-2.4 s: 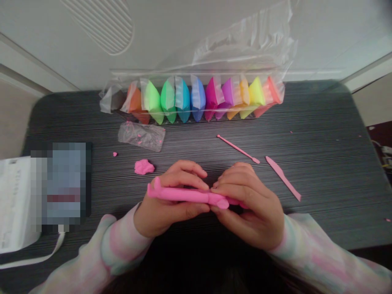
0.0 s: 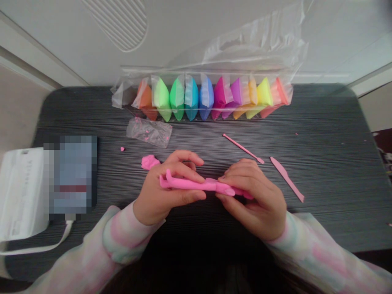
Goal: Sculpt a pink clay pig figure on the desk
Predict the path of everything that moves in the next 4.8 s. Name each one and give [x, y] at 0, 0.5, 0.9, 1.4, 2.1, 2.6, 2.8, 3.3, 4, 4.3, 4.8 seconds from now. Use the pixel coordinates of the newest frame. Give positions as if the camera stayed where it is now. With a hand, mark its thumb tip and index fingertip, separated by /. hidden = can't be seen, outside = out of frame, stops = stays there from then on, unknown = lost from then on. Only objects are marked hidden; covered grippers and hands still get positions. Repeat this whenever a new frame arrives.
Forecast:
pink clay pig figure: [214, 187] [216, 185] [218, 183] [220, 182] [223, 179] [223, 183] [225, 180] [219, 195] [185, 155] [182, 157] [190, 160]
left hand: [205, 199]/[204, 185] [203, 197]/[198, 184] [198, 193]/[191, 180] [195, 191]/[187, 179] [192, 190]/[186, 165] [189, 187]/[188, 170] [189, 183]/[187, 170] [198, 167]/[208, 169] [190, 163]/[188, 142] [192, 168]/[190, 154] [199, 177]/[198, 149]
right hand: [219, 193]/[218, 186] [219, 192]/[220, 186] [221, 189]/[222, 184] [223, 188]/[222, 182] [227, 185]/[228, 181] [233, 178]/[229, 179] [232, 184]/[230, 180] [228, 202]/[223, 199] [225, 179]/[218, 168] [217, 179]/[214, 170] [211, 173]/[206, 164]

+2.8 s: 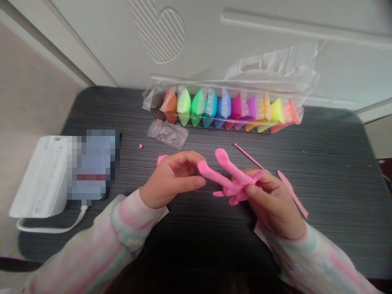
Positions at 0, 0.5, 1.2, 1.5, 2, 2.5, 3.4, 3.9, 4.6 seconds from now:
pink clay pig figure: [238, 185] [232, 197] [202, 158] [201, 158] [205, 163] [205, 162] [199, 161] [200, 161] [197, 156]
left hand: [208, 182]/[207, 171] [214, 170]/[219, 174] [206, 165]/[205, 146] [209, 170]/[210, 157] [213, 179]/[216, 154] [218, 178]/[221, 160] [217, 174]/[211, 154] [216, 176]/[212, 153] [216, 168]/[206, 143]
right hand: [244, 189]/[242, 185] [239, 206]/[236, 201] [236, 184]/[230, 173] [226, 184]/[224, 175] [221, 178]/[218, 169] [216, 176]/[213, 170] [214, 174]/[212, 170] [214, 174]/[210, 168] [231, 172]/[215, 177]

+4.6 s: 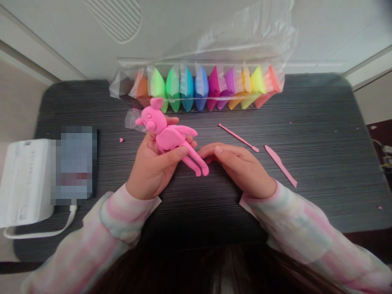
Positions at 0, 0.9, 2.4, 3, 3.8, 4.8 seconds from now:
pink clay pig figure: [171, 139] [172, 142] [155, 140] [155, 141] [167, 139] [165, 139]
left hand: [192, 149]/[180, 125] [191, 153]/[181, 125] [181, 151]/[162, 119] [181, 150]/[162, 121] [188, 147]/[179, 127] [186, 148]/[174, 125]
right hand: [211, 152]/[197, 159] [203, 166]/[204, 177] [203, 164]/[199, 175] [201, 163]/[196, 171] [200, 183]/[194, 176] [202, 182]/[199, 167]

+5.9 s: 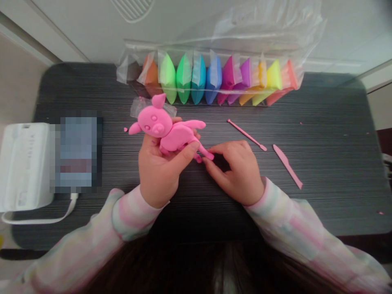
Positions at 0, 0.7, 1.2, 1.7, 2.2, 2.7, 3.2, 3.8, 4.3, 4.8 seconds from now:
pink clay pig figure: [174, 136] [192, 144] [201, 136] [202, 135] [201, 137] [200, 137] [199, 135] [199, 135] stops
thin pink sculpting stick: [247, 135] [247, 135] [247, 135] [247, 135] [247, 135] [247, 135] [249, 134] [250, 133] [272, 123] [236, 136]
left hand: [199, 146]/[184, 123] [210, 157]/[211, 148] [200, 157]/[206, 134] [196, 157]/[204, 136] [197, 158]/[203, 139] [197, 155]/[198, 138] [198, 155]/[198, 135] [205, 152]/[202, 137] [206, 150]/[207, 143] [207, 151]/[209, 138]
right hand: [205, 160]/[207, 156] [207, 156]/[202, 151] [204, 154]/[201, 150] [204, 155]/[202, 149] [216, 168]/[205, 159] [210, 169]/[200, 156] [249, 135]/[247, 130] [249, 135]/[246, 133] [270, 132]/[267, 121] [212, 149]/[208, 131]

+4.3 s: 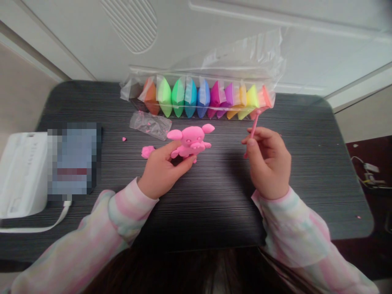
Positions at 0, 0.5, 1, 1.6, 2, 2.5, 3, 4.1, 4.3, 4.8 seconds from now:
pink clay pig figure: [191, 145] [193, 145] [197, 143] [197, 145] [200, 149] [197, 145] [198, 143] [201, 144] stops
thin pink sculpting stick: [252, 136] [220, 146] [221, 147] [226, 150] [224, 153] [228, 172] [228, 158] [222, 160] [224, 161] [223, 174]
right hand: [251, 142]/[248, 133] [201, 157]/[198, 142] [197, 154]/[194, 147] [201, 155]/[198, 147] [200, 158]/[199, 151] [218, 166]/[212, 170] [222, 153]/[217, 165] [204, 163]/[209, 166] [207, 164]/[212, 166] [219, 176]/[206, 171]

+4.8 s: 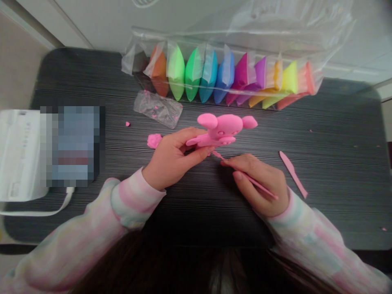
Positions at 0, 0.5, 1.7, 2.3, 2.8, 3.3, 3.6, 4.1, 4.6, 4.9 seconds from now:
thin pink sculpting stick: [244, 174] [233, 187] [240, 178] [237, 155] [232, 151] [231, 150] [231, 150] [231, 150] [231, 151] [246, 157]
right hand: [237, 175]/[222, 168] [235, 206]/[224, 185] [243, 183]/[243, 183] [243, 158]/[235, 158] [232, 152]/[231, 153] [231, 151]/[229, 153] [230, 151]/[228, 154] [231, 151]/[229, 153] [231, 152]/[229, 154] [246, 161]/[242, 161]

